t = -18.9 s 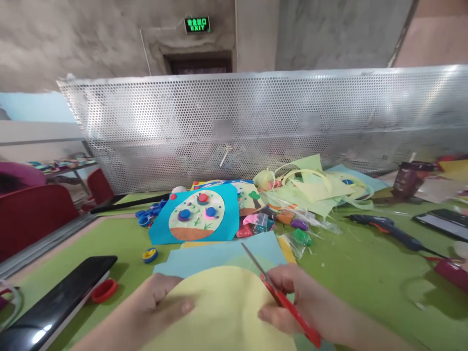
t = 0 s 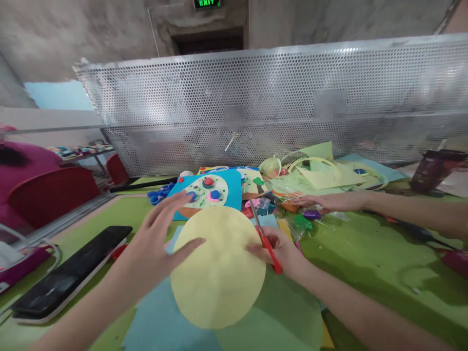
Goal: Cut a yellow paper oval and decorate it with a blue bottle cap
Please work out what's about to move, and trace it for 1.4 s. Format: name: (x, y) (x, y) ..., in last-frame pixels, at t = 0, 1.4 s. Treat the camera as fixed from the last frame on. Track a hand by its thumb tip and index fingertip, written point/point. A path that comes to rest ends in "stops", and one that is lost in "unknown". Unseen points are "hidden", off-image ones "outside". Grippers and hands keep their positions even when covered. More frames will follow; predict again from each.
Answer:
yellow paper oval: (218, 266) (227, 226)
red-handled scissors: (266, 241) (289, 215)
left hand: (207, 240)/(203, 217) (197, 228)/(204, 226)
right hand: (255, 251)/(261, 248) (273, 215)/(281, 216)

